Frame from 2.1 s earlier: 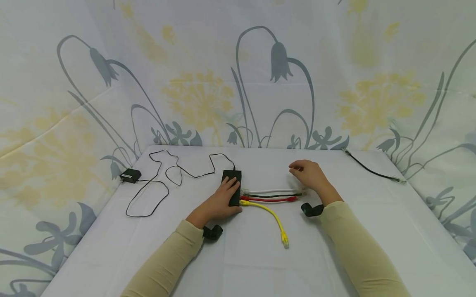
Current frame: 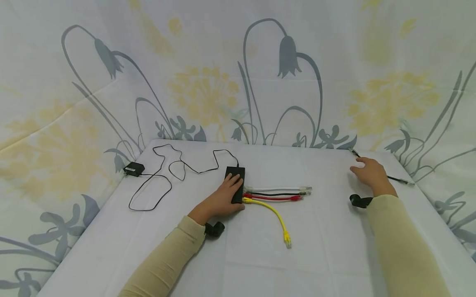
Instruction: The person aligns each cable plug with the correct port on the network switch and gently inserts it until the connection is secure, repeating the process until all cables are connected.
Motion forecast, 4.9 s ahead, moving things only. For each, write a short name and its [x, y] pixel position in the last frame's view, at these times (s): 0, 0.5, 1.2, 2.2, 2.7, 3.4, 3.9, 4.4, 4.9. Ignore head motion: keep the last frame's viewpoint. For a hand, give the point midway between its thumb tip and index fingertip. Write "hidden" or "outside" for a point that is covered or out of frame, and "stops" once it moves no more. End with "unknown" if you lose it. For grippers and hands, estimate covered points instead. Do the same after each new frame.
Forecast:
short black ethernet cable: [385, 175] [376, 171] [374, 178] [364, 183] [357, 181] [349, 180] [343, 179] [336, 177] [329, 174]
right hand: [355, 163] [365, 168] [363, 172] [339, 173] [330, 171] [320, 169] [313, 171] [306, 170] [300, 169]

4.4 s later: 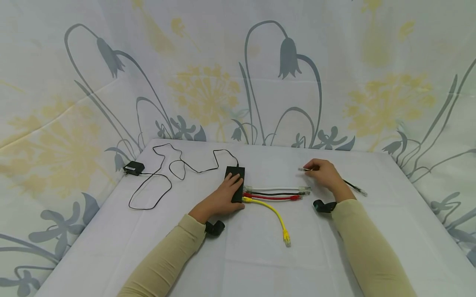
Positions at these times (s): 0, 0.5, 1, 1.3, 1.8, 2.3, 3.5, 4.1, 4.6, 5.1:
short black ethernet cable: [335, 177] [328, 174] [320, 172] [313, 171] [308, 172] [302, 173] [298, 163] [291, 173] [288, 176] [285, 178]
right hand: [305, 170] [299, 169] [292, 167] [286, 166] [282, 165] [277, 167] [277, 155] [269, 163] [265, 169] [262, 172]

